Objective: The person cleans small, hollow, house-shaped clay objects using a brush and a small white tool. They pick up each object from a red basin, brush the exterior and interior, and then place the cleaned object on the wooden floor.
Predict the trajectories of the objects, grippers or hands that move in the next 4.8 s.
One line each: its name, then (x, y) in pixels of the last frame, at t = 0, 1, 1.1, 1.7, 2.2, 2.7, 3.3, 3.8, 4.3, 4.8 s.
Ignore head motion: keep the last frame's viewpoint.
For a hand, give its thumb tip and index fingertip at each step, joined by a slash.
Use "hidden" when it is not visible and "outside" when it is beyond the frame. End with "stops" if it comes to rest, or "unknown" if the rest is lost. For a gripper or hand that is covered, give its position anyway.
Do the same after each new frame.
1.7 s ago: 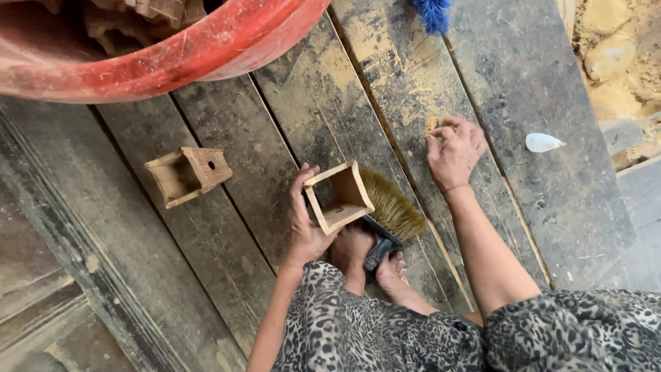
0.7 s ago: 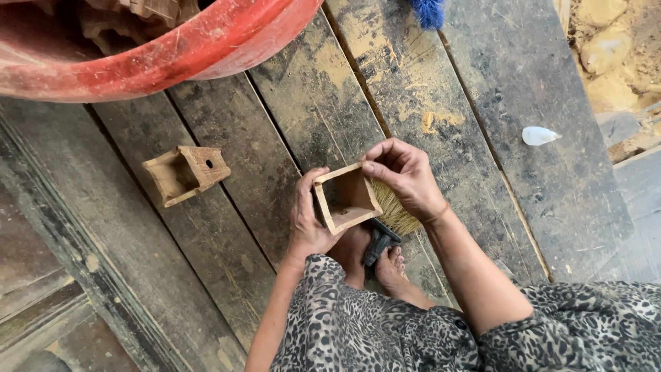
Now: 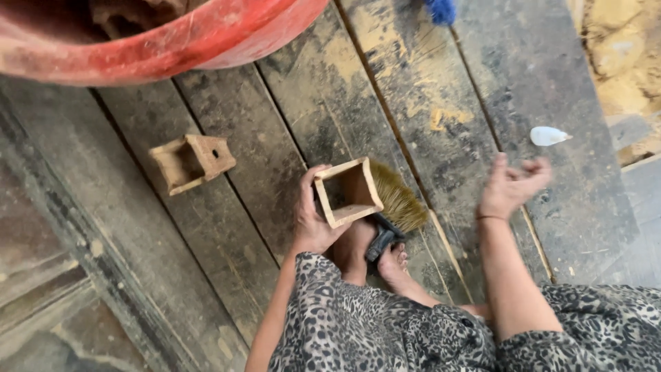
hollow house-shaped clay piece: (348, 193) (349, 193) (349, 194) (348, 195) (348, 196) (350, 195) (323, 186) (294, 190) (297, 193) (289, 196)
black hand brush with yellow bristles: (390, 216) (390, 216) (390, 216) (390, 216) (390, 216) (390, 216) (390, 216) (390, 216) (373, 197) (376, 153)
small white glue bottle: (548, 136) (401, 166) (396, 168) (387, 173) (384, 173) (381, 174) (512, 135) (520, 154) stops
left hand: (357, 214)/(321, 167) (354, 222)/(320, 169) (356, 224)/(322, 169) (353, 220)/(324, 169) (354, 214)/(330, 166) (354, 217)/(332, 168) (343, 218)/(314, 163) (263, 197)/(285, 172) (254, 190)/(283, 172) (244, 190)/(273, 176)
right hand: (502, 154)/(533, 156) (403, 174)/(403, 157) (398, 176)/(396, 158) (395, 176)/(391, 161) (400, 180)/(391, 166) (398, 178)/(388, 167) (501, 126)/(511, 125) (558, 150)/(616, 152) (394, 231)/(383, 214) (391, 162)/(394, 148)

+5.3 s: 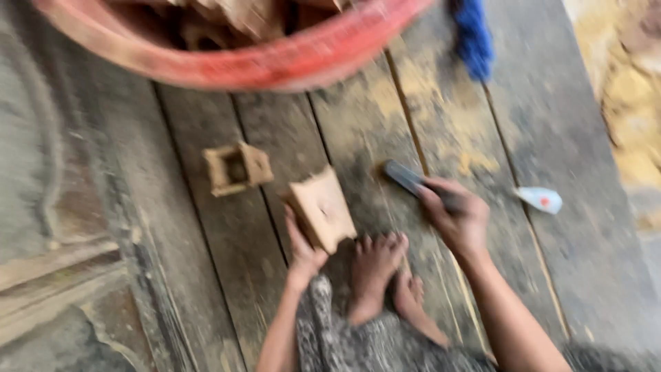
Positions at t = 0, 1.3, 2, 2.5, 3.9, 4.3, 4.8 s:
hollow house-shaped clay piece: (321, 211) (356, 182) (353, 186) (351, 183) (355, 181) (335, 183) (246, 234)
black hand brush with yellow bristles: (410, 183) (443, 177) (471, 160) (461, 171) (492, 169) (441, 179) (475, 197)
left hand: (337, 234)/(293, 210) (326, 155)/(344, 146) (318, 169)/(339, 158) (325, 164)/(348, 153) (318, 178)/(347, 164) (305, 179)/(331, 164) (274, 234)/(220, 257)
right hand: (422, 192)/(423, 183) (437, 187)/(440, 176) (466, 174)/(472, 163) (463, 179)/(466, 170) (505, 177)/(496, 161) (444, 195)/(449, 182) (495, 204)/(496, 194)

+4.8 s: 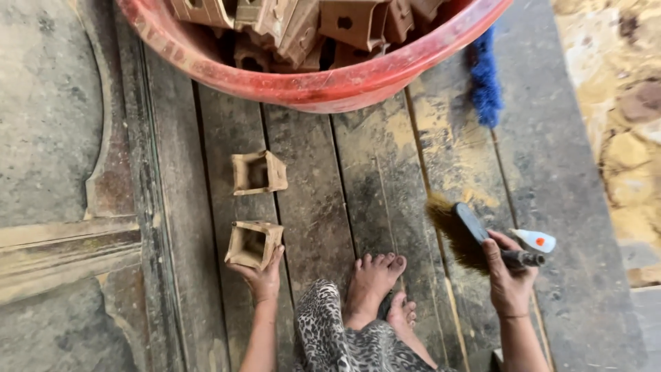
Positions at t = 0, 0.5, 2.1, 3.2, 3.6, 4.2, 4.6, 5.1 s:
hollow house-shaped clay piece: (264, 16) (264, 16) (264, 16) (264, 16) outside outside (297, 27) (382, 195)
black hand brush with yellow bristles: (471, 231) (525, 250) (503, 249) (479, 231) (460, 231) (466, 220) (494, 230) (488, 238)
left hand: (280, 249)/(225, 265) (400, 259)/(393, 250) (399, 266)/(400, 258) (391, 262)/(397, 253) outside (285, 11)/outside (276, 45)/(274, 26) (391, 212)/(347, 195)
right hand: (490, 242)/(492, 234) (551, 267)/(555, 253) (523, 256)/(526, 247) (499, 239)/(500, 233) (485, 240)/(483, 234) (485, 230)/(484, 225) (520, 239)/(512, 236) (511, 241)/(514, 238)

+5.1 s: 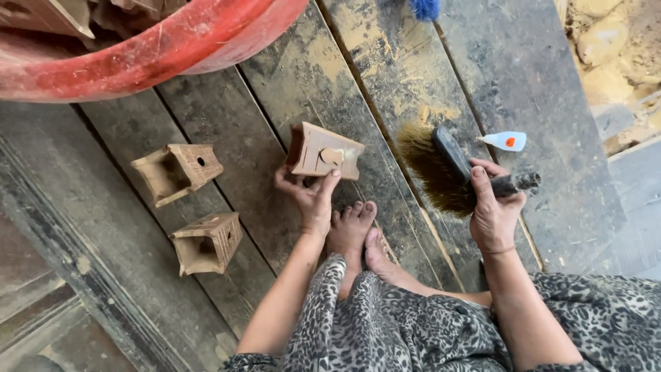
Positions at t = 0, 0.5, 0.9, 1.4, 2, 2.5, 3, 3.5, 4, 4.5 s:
hollow house-shaped clay piece: (325, 153) (328, 165) (345, 125) (357, 109) (358, 117) (338, 116) (329, 124) (338, 119) (338, 136) (334, 132)
black hand brush with yellow bristles: (450, 166) (432, 162) (450, 144) (430, 121) (387, 149) (420, 119) (432, 138) (389, 152) (446, 120) (447, 139)
left hand: (339, 171)/(287, 166) (308, 143)/(308, 156) (328, 143)/(340, 154) (344, 126)/(357, 131) (328, 143)/(345, 136) (307, 156)/(327, 134) (296, 151)/(342, 133) (299, 149)/(350, 112) (288, 165)/(329, 134) (290, 166)/(337, 145)
right hand: (475, 164)/(478, 159) (452, 154)/(456, 147) (456, 157)/(467, 144) (447, 139)/(451, 131) (447, 140)/(456, 125) (436, 151)/(438, 144) (462, 130)/(457, 130) (406, 167)/(413, 153) (471, 132)/(471, 127) (464, 142)/(464, 138)

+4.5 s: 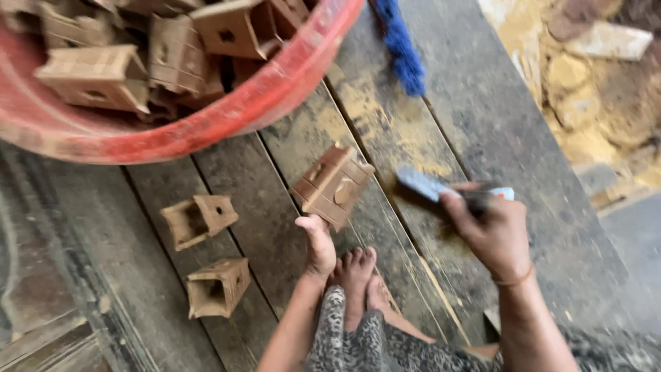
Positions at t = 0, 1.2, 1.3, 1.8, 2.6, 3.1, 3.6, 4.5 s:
hollow house-shaped clay piece: (334, 186) (331, 190) (334, 189) (330, 201) (341, 177) (360, 206) (337, 204) (328, 208)
black hand brush with yellow bristles: (432, 193) (398, 198) (390, 209) (431, 196) (378, 200) (436, 169) (380, 190) (396, 191)
left hand: (296, 214)/(338, 196) (301, 192)/(314, 183) (300, 188)/(316, 179) (279, 202)/(313, 191) (316, 193)/(328, 180) (359, 237)/(356, 219) (324, 217)/(331, 200) (306, 195)/(326, 181)
right hand: (446, 196)/(447, 193) (416, 210)/(420, 198) (407, 224)/(413, 204) (441, 197)/(445, 192) (392, 215)/(398, 197) (447, 178)/(455, 167) (379, 205)/(386, 183) (408, 203)/(411, 183)

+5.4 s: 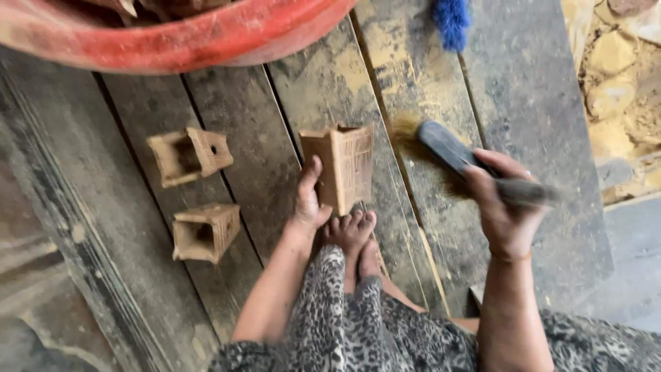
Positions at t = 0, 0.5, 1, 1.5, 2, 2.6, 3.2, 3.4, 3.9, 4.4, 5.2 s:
hollow house-shaped clay piece: (339, 167) (323, 159) (328, 165) (338, 161) (338, 165) (335, 164) (325, 161) (332, 146) (357, 157) (343, 158) (347, 153)
black hand brush with yellow bristles: (454, 158) (432, 170) (436, 177) (445, 188) (415, 182) (406, 168) (451, 165) (433, 173) (509, 137) (560, 118) (514, 148)
left hand: (315, 160)/(336, 143) (302, 152)/(321, 144) (305, 154)/(321, 148) (316, 156)/(328, 150) (318, 154)/(329, 134) (308, 158)/(315, 133) (295, 148)/(327, 135) (323, 156)/(335, 133) (360, 186)/(323, 139) (350, 188)/(309, 143) (362, 181)/(311, 135)
right hand: (474, 172)/(481, 155) (439, 185)/(447, 171) (445, 184)/(448, 174) (459, 190)/(457, 174) (427, 198)/(434, 180) (430, 160)/(436, 144) (469, 174)/(472, 165) (465, 182)/(462, 169) (545, 144)/(540, 149) (592, 130)/(596, 140) (552, 181)/(529, 176)

